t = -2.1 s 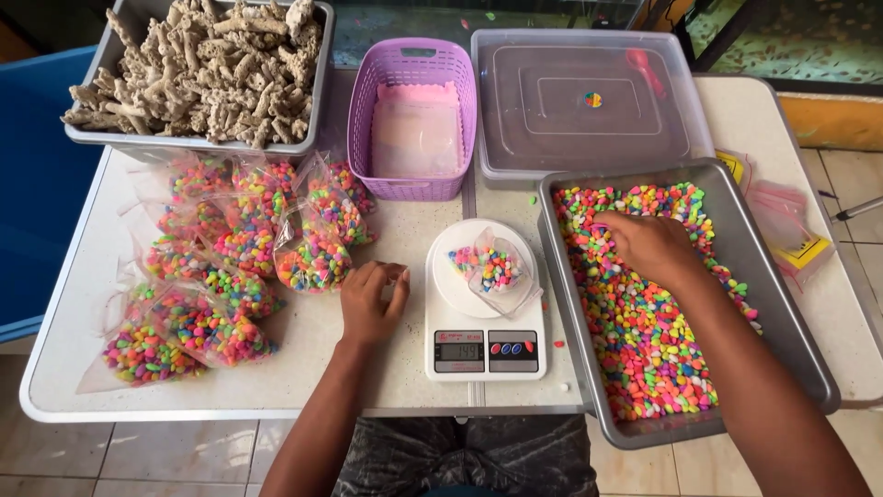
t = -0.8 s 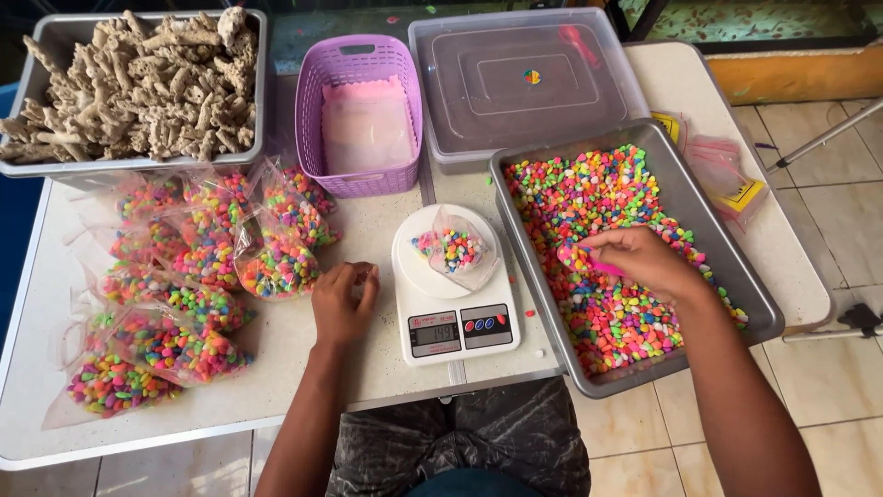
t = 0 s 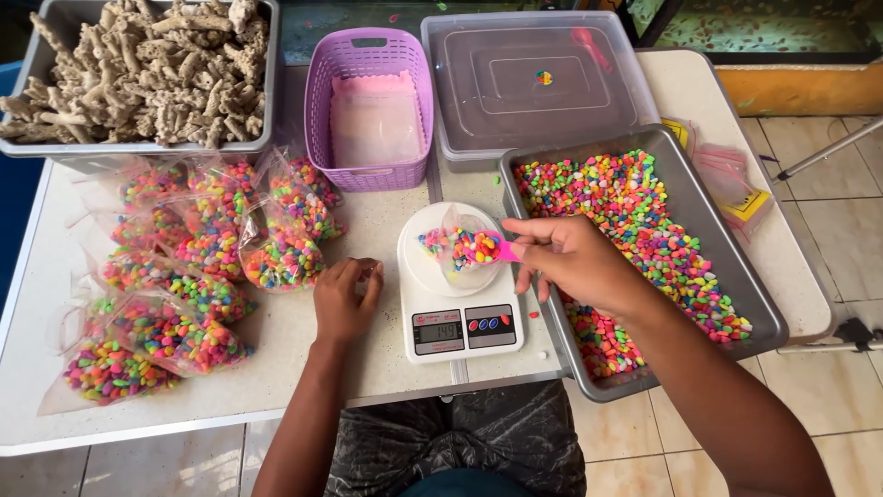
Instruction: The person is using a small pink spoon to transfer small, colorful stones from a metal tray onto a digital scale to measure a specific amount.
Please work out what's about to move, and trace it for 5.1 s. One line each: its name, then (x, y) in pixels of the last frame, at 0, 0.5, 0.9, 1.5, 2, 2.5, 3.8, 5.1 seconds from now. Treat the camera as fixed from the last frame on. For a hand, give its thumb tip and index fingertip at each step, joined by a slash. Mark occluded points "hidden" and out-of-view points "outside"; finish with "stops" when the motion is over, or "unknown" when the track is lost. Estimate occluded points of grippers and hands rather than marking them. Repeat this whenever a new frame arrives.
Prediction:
small pink plastic spoon: (501, 250) (490, 230) (621, 244) (610, 253) (609, 260) (618, 255) (550, 248) (533, 232)
left hand: (377, 267)/(376, 268) (377, 267)/(377, 267) (383, 268)/(378, 270) (379, 266)/(375, 267) (378, 264)/(378, 264) (379, 266)/(376, 266) (447, 275)/(445, 281) (429, 257)/(425, 275)
right hand: (524, 256)/(509, 223) (512, 256)/(480, 229) (643, 223)/(629, 220) (619, 232)/(607, 237) (614, 244)/(605, 245) (625, 240)/(616, 236) (595, 240)/(577, 227) (564, 240)/(555, 232)

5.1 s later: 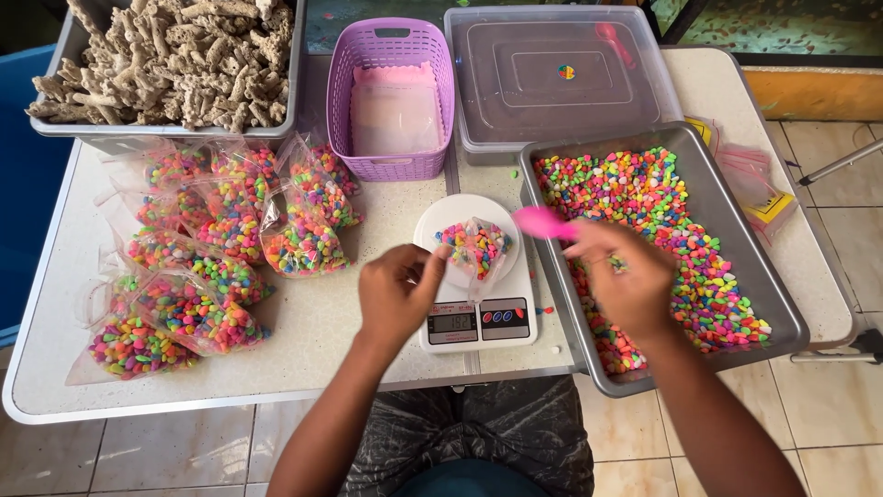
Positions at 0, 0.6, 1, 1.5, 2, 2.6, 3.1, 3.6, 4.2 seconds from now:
small pink plastic spoon: (552, 226) (654, 236) stops
left hand: (446, 248)/(441, 266) (436, 254)/(426, 236) (465, 252)/(472, 242) (471, 252)/(469, 240) (438, 230)/(451, 215) (462, 249)/(464, 248) (452, 256)/(450, 245) (443, 265)/(450, 264) (475, 255)/(456, 258)
right hand: (583, 236)/(574, 227) (649, 220)/(660, 191) (474, 264)/(482, 228) (499, 228)/(494, 219) (521, 214)/(520, 194) (495, 242)/(496, 238) (492, 252)/(497, 244) (505, 258)/(509, 246) (498, 254)/(501, 256)

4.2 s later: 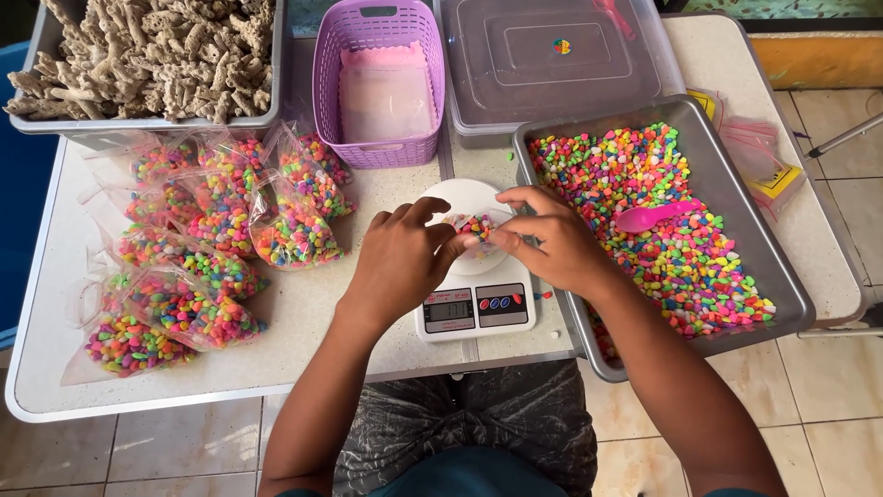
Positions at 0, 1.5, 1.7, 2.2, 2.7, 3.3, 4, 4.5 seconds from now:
small pink plastic spoon: (654, 215) (627, 229) (621, 188) (617, 216) (613, 246) (570, 228) (482, 206) (523, 189)
left hand: (470, 238)/(451, 242) (396, 235)/(391, 228) (393, 233)/(391, 229) (392, 234)/(390, 231) (393, 234)/(391, 234) (398, 240)/(395, 239) (389, 234)/(389, 234) (390, 235)/(389, 235)
right hand: (495, 237)/(498, 239) (642, 218)/(638, 225) (636, 189)/(639, 178) (614, 238)/(579, 222) (625, 242)/(603, 229) (574, 216)/(551, 237) (510, 215)/(495, 189) (533, 199)/(523, 189)

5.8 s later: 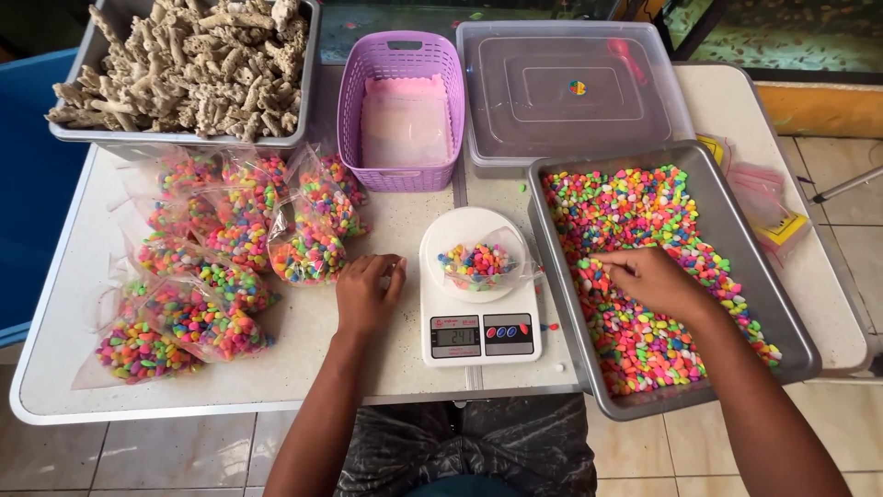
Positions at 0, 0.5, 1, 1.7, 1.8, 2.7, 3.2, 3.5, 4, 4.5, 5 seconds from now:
small pink plastic spoon: (606, 268) (621, 281) (563, 275) (514, 252) (529, 253) hidden hidden (601, 252) (522, 270) (538, 254) (621, 351)
right hand: (619, 274)/(599, 261) (631, 307)/(606, 250) (560, 293)/(545, 250) (521, 250)/(507, 214) (546, 255)/(532, 227) (600, 296)/(596, 304) (597, 278)/(601, 278) (604, 267)/(604, 263) (528, 281)/(526, 275) (552, 252)/(536, 250) (618, 358)/(666, 351)

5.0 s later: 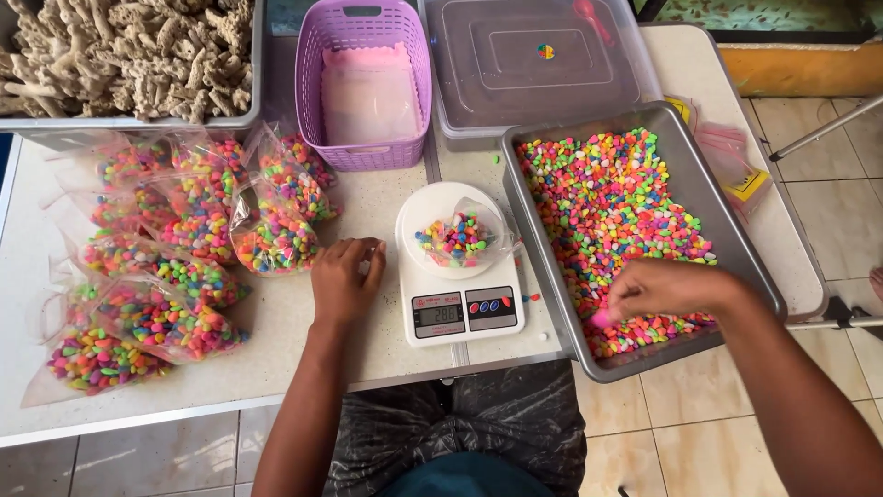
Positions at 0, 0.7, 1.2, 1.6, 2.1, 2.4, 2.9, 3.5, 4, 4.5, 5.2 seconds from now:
small pink plastic spoon: (603, 316) hidden hidden (584, 261) (595, 245) (534, 248) (478, 240) (567, 225) (582, 262) (582, 238) (582, 206)
right hand: (600, 324)/(645, 312) (585, 282)/(582, 288) (582, 282)/(584, 282) (580, 272)/(580, 269) (588, 261)/(601, 242) (530, 266)/(539, 250) (486, 240)/(496, 233) (577, 231)/(574, 230) (590, 274)/(587, 281) (567, 242)/(567, 237) (572, 218)/(576, 211)

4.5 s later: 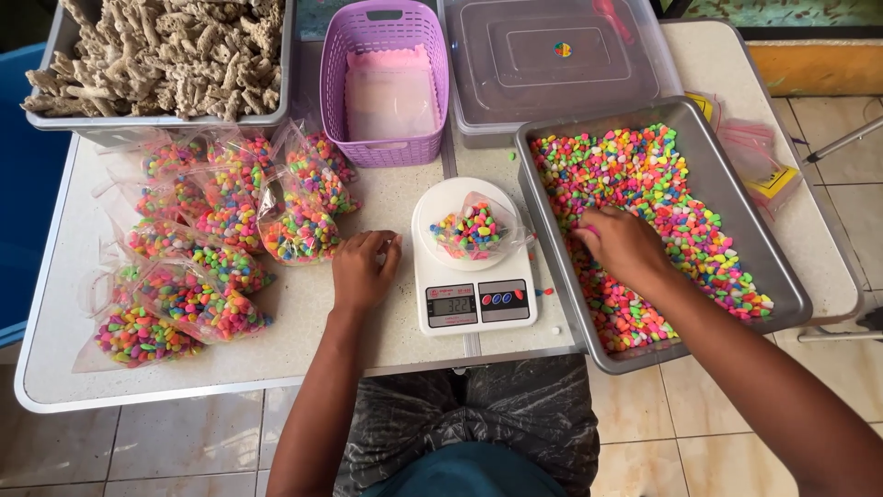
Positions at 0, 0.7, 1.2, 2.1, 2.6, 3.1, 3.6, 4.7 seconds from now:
small pink plastic spoon: (596, 232) (597, 200) (561, 230) (496, 227) (607, 167) (618, 210) (617, 228) (597, 205)
right hand: (582, 236)/(583, 232) (586, 211)/(590, 205) (551, 235)/(552, 234) (507, 217)/(515, 239) (598, 175)/(600, 184) (636, 224)/(625, 231) (617, 241)/(608, 242) (587, 217)/(585, 213)

